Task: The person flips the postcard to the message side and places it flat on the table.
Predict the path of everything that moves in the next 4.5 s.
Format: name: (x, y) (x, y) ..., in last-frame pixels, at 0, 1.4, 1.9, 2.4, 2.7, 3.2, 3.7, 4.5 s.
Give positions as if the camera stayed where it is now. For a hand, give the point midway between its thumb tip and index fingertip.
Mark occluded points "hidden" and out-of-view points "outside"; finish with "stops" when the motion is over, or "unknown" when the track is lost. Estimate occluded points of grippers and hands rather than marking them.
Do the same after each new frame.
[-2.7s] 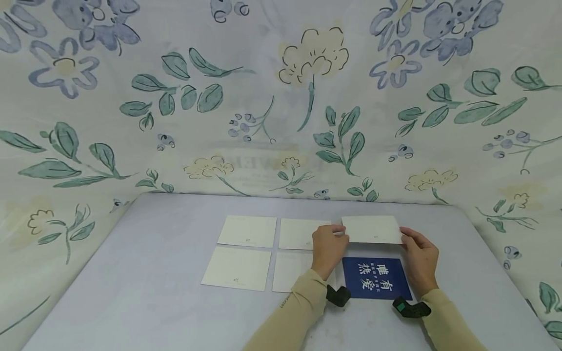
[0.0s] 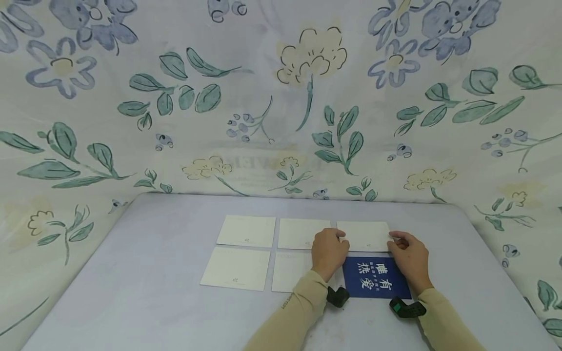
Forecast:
left hand: (329, 236) (331, 236) (331, 233) (333, 235) (336, 237) (337, 240) (334, 246) (334, 260)
right hand: (374, 235) (374, 237) (375, 236) (375, 236) (375, 235) (374, 234) (379, 244) (381, 261)

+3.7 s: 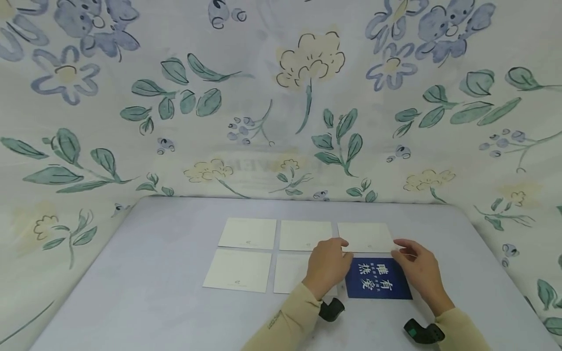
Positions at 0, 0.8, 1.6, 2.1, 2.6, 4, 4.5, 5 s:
blue postcard with white lettering and white back: (377, 278) (376, 277) (376, 277) (375, 277) (375, 277) (374, 267) stops
left hand: (334, 247) (334, 261) (337, 271) (339, 273) (340, 268) (333, 257) (329, 252) (327, 251)
right hand: (379, 244) (381, 261) (380, 264) (380, 264) (387, 263) (391, 258) stops

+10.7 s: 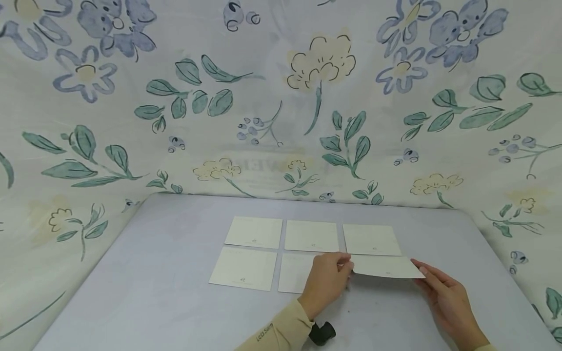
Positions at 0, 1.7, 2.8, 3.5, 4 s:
blue postcard with white lettering and white back: (385, 266) (382, 277) (380, 279) (380, 280) hidden
left hand: (337, 259) (338, 275) stops
right hand: (400, 262) (395, 271) (392, 274) (390, 279) unknown

